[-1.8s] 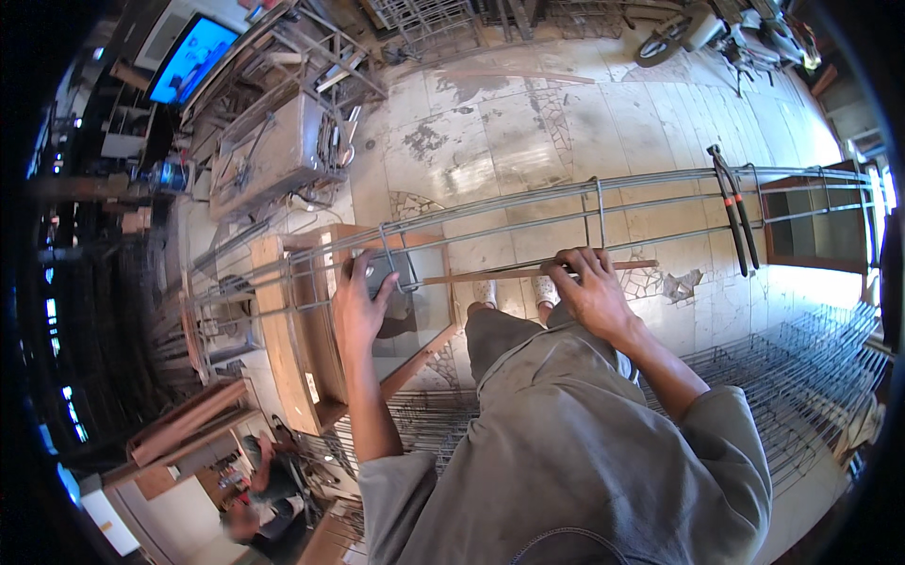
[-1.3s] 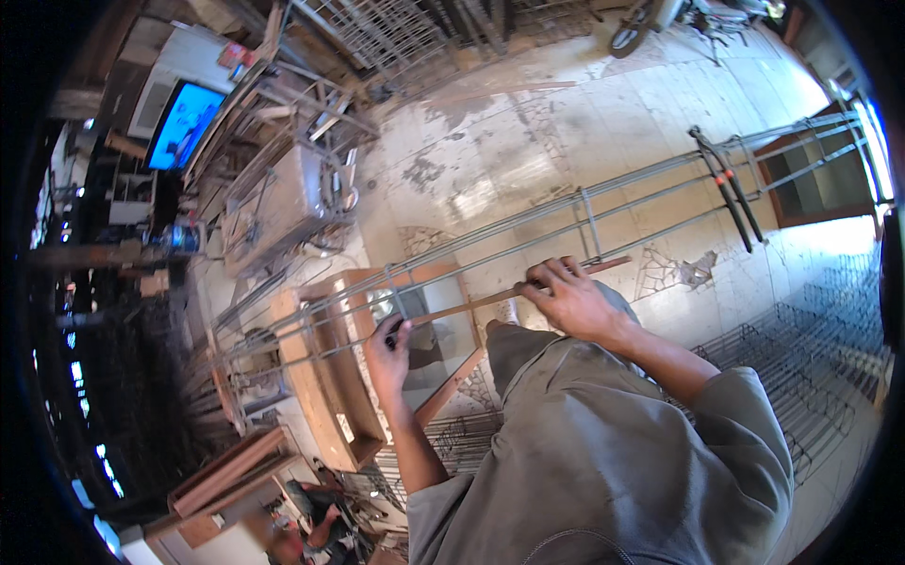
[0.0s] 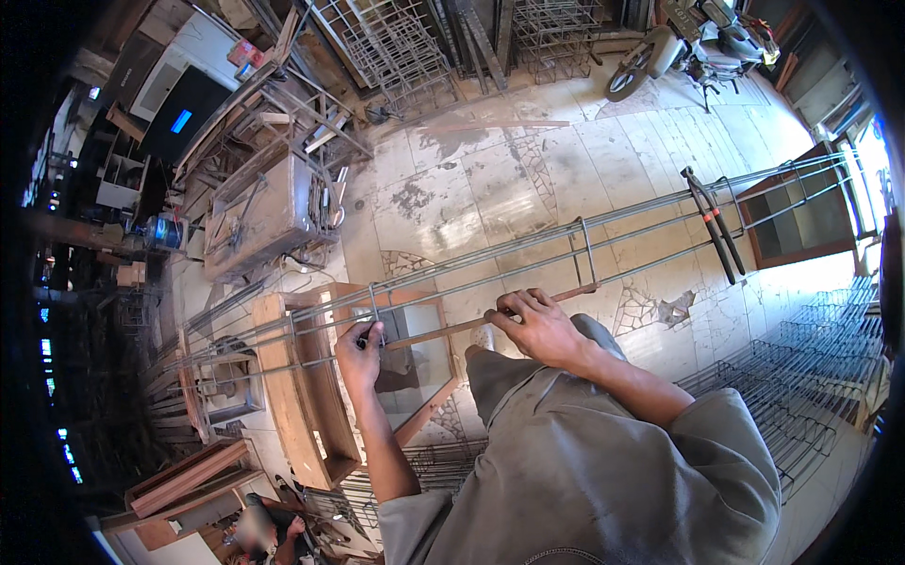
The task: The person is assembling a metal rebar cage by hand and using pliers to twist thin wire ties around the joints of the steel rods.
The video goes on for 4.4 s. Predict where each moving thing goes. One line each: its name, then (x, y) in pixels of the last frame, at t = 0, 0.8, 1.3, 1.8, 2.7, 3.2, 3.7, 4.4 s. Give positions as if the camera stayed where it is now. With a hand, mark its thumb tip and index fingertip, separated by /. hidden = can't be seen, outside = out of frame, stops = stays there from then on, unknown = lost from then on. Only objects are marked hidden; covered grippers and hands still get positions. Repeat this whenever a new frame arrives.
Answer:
thin wooden measuring stick: (492, 319) (486, 321) (484, 321) (483, 321) (483, 318) (487, 317) (656, 238) (603, 258)
left hand: (379, 325)/(374, 326) (370, 329)/(368, 331) (372, 328)/(371, 332) (369, 329)/(369, 333) (372, 327)/(370, 329) (355, 338)/(338, 331) (310, 420)/(324, 397) (341, 400)/(380, 370)
right hand: (505, 341)/(493, 317) (503, 337)/(484, 320) (506, 337)/(486, 316) (503, 338)/(486, 319) (505, 337)/(485, 315) (504, 335)/(485, 313) (670, 251)/(670, 239) (435, 408)/(429, 373)

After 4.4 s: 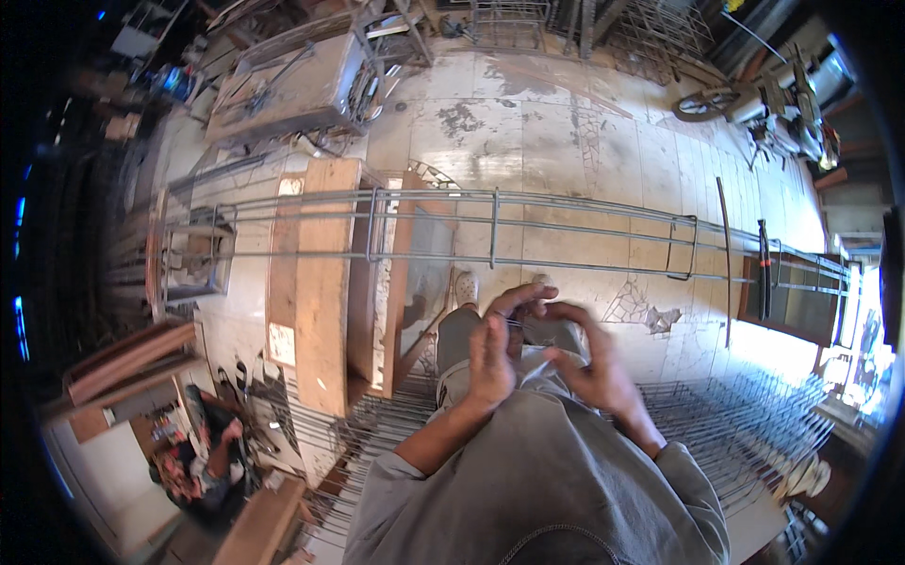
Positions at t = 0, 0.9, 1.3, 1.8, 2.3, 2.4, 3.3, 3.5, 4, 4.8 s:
thin wire tie: hidden (465, 344) (495, 317) (493, 289) (496, 274) (495, 274) (496, 262) (499, 261) (502, 263) (502, 269)
left hand: (489, 316)/(534, 290) (451, 327)/(459, 322) (479, 286)/(469, 250) (495, 269)/(482, 258) (496, 269)/(484, 250) (498, 269)/(487, 252) (499, 266)/(491, 255) (499, 266)/(492, 258) (486, 272)/(498, 263) (485, 274)/(502, 259)
right hand: (559, 344)/(568, 306) (477, 357)/(478, 351) (498, 319)/(498, 318) (495, 294)/(493, 294) (497, 289)/(496, 288) (497, 288)/(497, 288) (495, 288)/(506, 267) (499, 289)/(508, 266) (506, 290)/(508, 265) (516, 286)/(506, 283)

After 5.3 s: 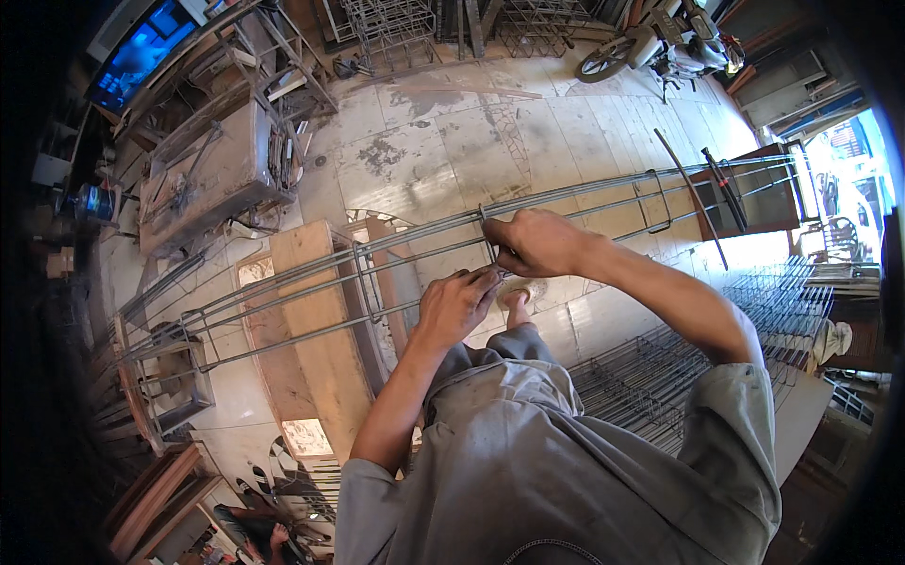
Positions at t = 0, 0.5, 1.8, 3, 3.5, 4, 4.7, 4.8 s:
thin wire tie: (499, 270) (503, 268) (495, 280) (506, 288) (487, 265) (489, 270) (486, 282) (486, 279)
left hand: (491, 289)/(497, 273) (484, 298)/(493, 282) (480, 296)/(486, 287) (489, 301)/(495, 282) (502, 272)/(501, 259) (501, 269)/(496, 260) (489, 268)/(481, 270) (488, 268)/(480, 268)
right hand: (502, 255)/(500, 241) (500, 257)/(502, 235) (506, 292)/(500, 277) (531, 319)/(525, 301) (516, 272)/(503, 261) (487, 255)/(476, 243) (508, 302)/(500, 281) (501, 307)/(496, 286)

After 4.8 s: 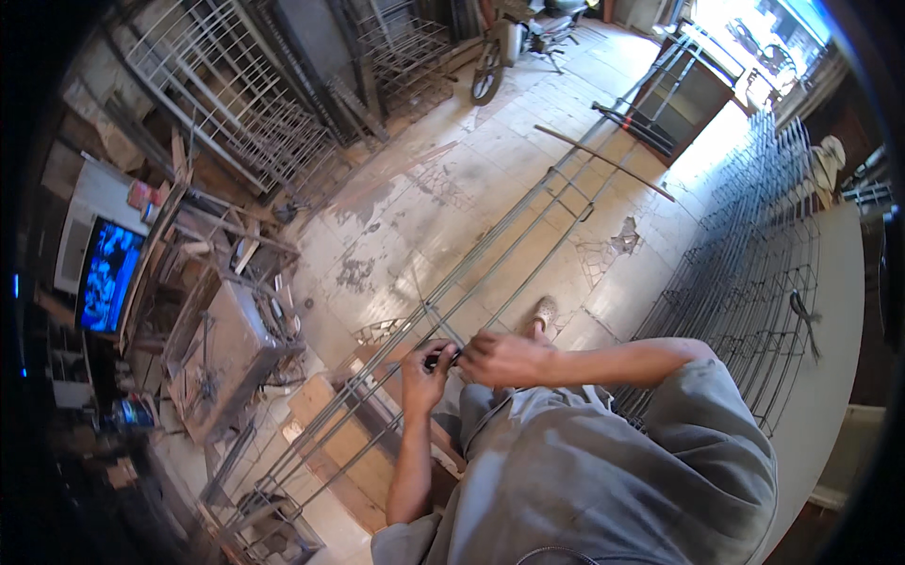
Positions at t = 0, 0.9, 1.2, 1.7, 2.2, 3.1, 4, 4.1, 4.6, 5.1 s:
long pliers with black and orange handles: (631, 126) (631, 126) (631, 126) (631, 126) (631, 126) (637, 117) (475, 330) (480, 333) (474, 343) (469, 343)
thin wire tie: (457, 356) (452, 354) (453, 355) (460, 354) (461, 364) (464, 356) (474, 342) (479, 343) hidden hidden
left hand: (453, 347)/(451, 349) (448, 361)/(445, 339) (464, 369)/(452, 357) (461, 362)/(451, 360) (459, 369)/(444, 373) (463, 367)/(450, 364) (486, 356)/(469, 351) (489, 355)/(472, 350) (478, 360)/(465, 354) (481, 358)/(467, 351)
right hand: (480, 371)/(466, 358) (474, 352)/(462, 346) (472, 353)/(466, 341) (468, 359)/(473, 340) (658, 210)/(665, 194) (641, 119)/(642, 117) (524, 336)/(511, 317) (522, 336)/(512, 317) (519, 347)/(513, 334) (514, 344)/(505, 327)

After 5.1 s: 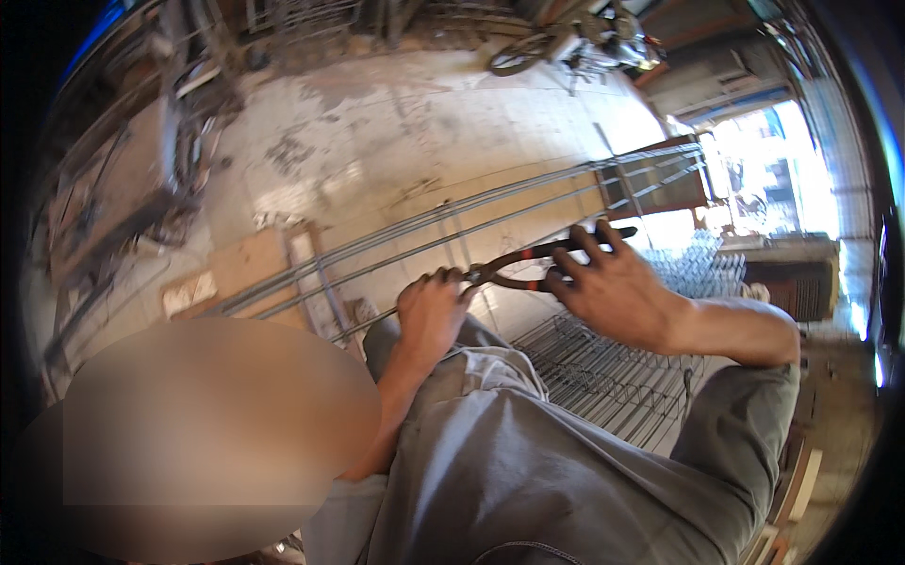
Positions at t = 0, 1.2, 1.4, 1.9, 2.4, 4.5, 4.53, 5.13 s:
left hand: (472, 292)/(455, 279) (484, 292)/(463, 281) (485, 291)/(465, 281) (485, 289)/(465, 279) (537, 306)/(532, 235) (477, 283)/(458, 289) (478, 283)/(458, 288) (484, 284)/(465, 286)
right hand: (571, 289)/(559, 270) (586, 297)/(571, 284) (585, 296)/(575, 277) (585, 294)/(576, 273) (566, 271)/(584, 264) (593, 271)/(579, 237) (593, 271)/(579, 236) (604, 278)/(589, 257)

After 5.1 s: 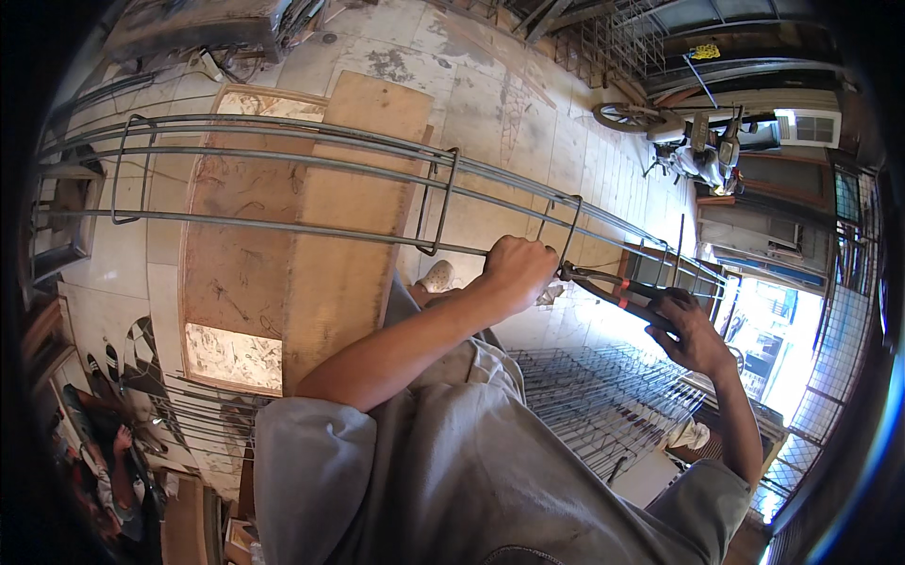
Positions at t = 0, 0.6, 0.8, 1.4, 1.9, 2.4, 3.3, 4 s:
left hand: (551, 280)/(532, 271) (554, 282)/(536, 266) (572, 294)/(587, 250) (626, 315)/(648, 285) (628, 307)/(650, 273) (623, 322)/(647, 297) (630, 318)/(650, 290) (629, 316)/(643, 291)
right hand: (653, 331)/(651, 307) (653, 329)/(655, 316) (658, 321)/(654, 331) (655, 338)/(667, 304) (666, 330)/(666, 323) (643, 355)/(648, 347) (651, 350)/(658, 347) (655, 347)/(662, 337)

